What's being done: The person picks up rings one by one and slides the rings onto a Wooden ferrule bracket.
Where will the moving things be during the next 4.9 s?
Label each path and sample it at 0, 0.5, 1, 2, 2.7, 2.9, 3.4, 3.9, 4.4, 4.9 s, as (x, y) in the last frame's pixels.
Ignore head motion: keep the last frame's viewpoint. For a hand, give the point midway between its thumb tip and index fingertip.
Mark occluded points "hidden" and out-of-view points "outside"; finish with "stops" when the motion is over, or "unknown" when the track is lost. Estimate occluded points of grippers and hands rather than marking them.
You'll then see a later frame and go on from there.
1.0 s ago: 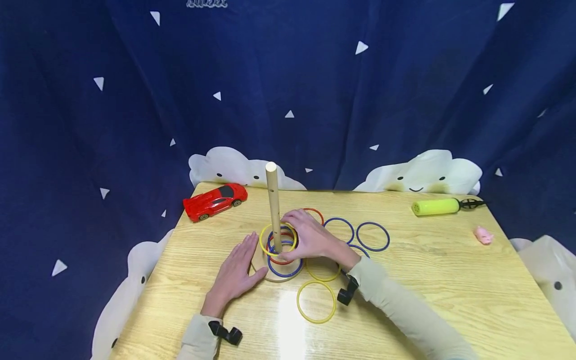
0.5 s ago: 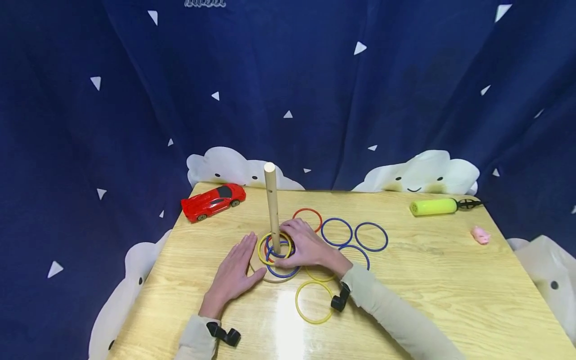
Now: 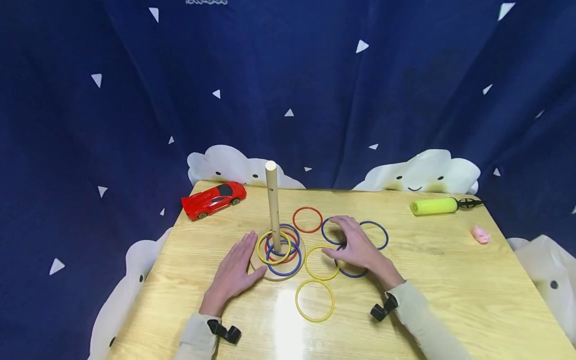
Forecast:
blue plastic ring: (372, 235) (372, 235) (373, 236) (374, 238) (374, 238) (377, 237) (377, 227) (356, 209) (332, 179) (301, 165)
right hand: (329, 236) (368, 233) (377, 238) (379, 240) (379, 240) (381, 240) (382, 229) (362, 210) (339, 183) (309, 169)

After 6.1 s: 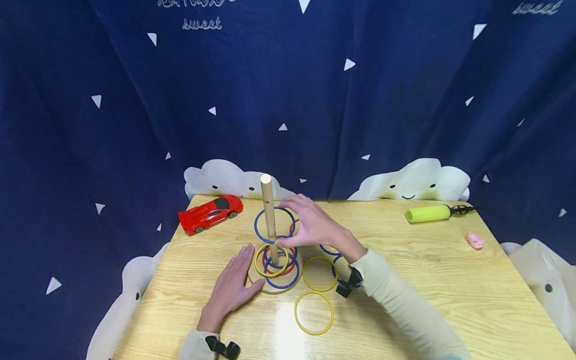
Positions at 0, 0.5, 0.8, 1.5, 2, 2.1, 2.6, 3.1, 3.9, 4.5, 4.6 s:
blue plastic ring: (275, 225) (281, 243) (282, 247) stops
blue plastic ring: (349, 270) (349, 270) (349, 270) (349, 270) (349, 270) (349, 270) (350, 270) (350, 271) (358, 269) (362, 260) (360, 256)
right hand: (281, 225) (286, 244) (286, 246) (313, 250) (337, 260) (341, 263) (352, 270) (353, 271) (361, 270) (367, 261) (366, 258)

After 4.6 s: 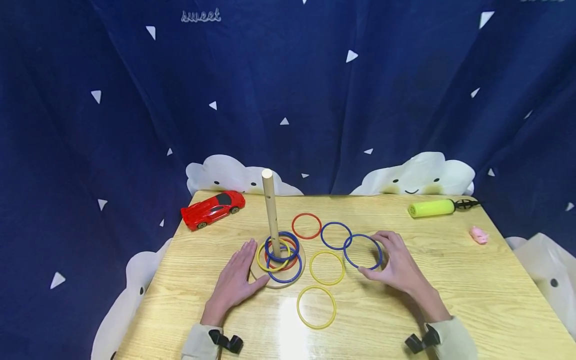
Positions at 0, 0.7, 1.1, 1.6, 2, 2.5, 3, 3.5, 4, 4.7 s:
blue plastic ring: (363, 252) (345, 222) (334, 196) (309, 177) (284, 178) (278, 198) (280, 229) (288, 250) stops
right hand: (368, 254) (351, 223) (341, 199) (318, 180) (294, 180) (287, 199) (286, 229) (291, 249) (301, 256) (330, 266)

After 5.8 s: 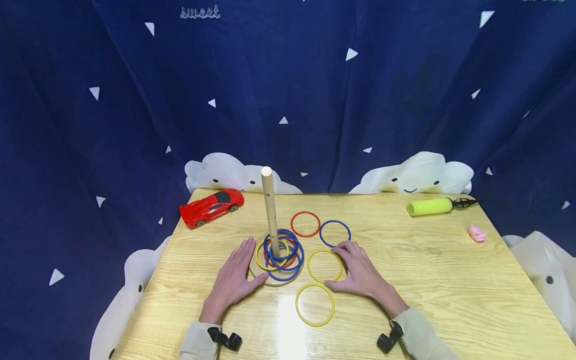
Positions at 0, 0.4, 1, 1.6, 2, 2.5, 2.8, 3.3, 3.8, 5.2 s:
yellow plastic ring: (325, 266) (326, 266) (327, 262) (331, 224) (320, 205) (303, 170) (283, 165) (269, 195) (275, 237) (268, 255)
right hand: (330, 267) (331, 267) (333, 261) (338, 227) (329, 207) (312, 173) (294, 168) (280, 196) (282, 236) (311, 266)

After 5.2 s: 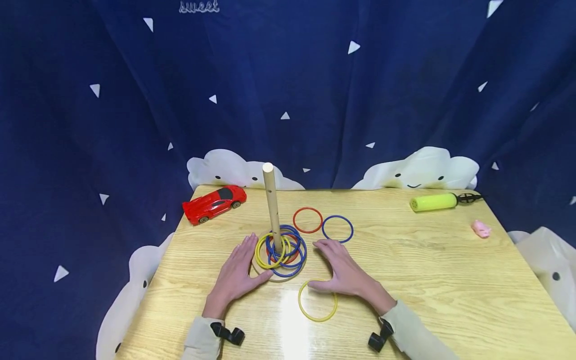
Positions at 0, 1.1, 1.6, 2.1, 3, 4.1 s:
yellow plastic ring: (318, 300) (317, 300) (319, 302) (320, 294) (317, 223) (285, 179)
right hand: (313, 262) (322, 297) (323, 302) (324, 292) (324, 224) (293, 180)

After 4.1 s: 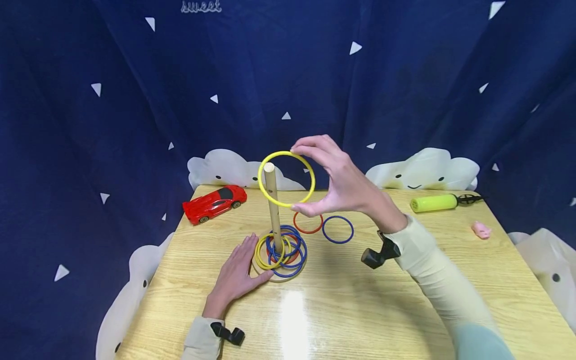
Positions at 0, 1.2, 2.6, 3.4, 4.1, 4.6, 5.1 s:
yellow plastic ring: (286, 179) (284, 231) (284, 240) stops
blue plastic ring: (337, 229) (337, 229) (337, 230) (338, 232) (326, 193) (312, 166) (278, 171)
right hand: (295, 180) (289, 230) (340, 230) (342, 233) (331, 195) (316, 170) (286, 173)

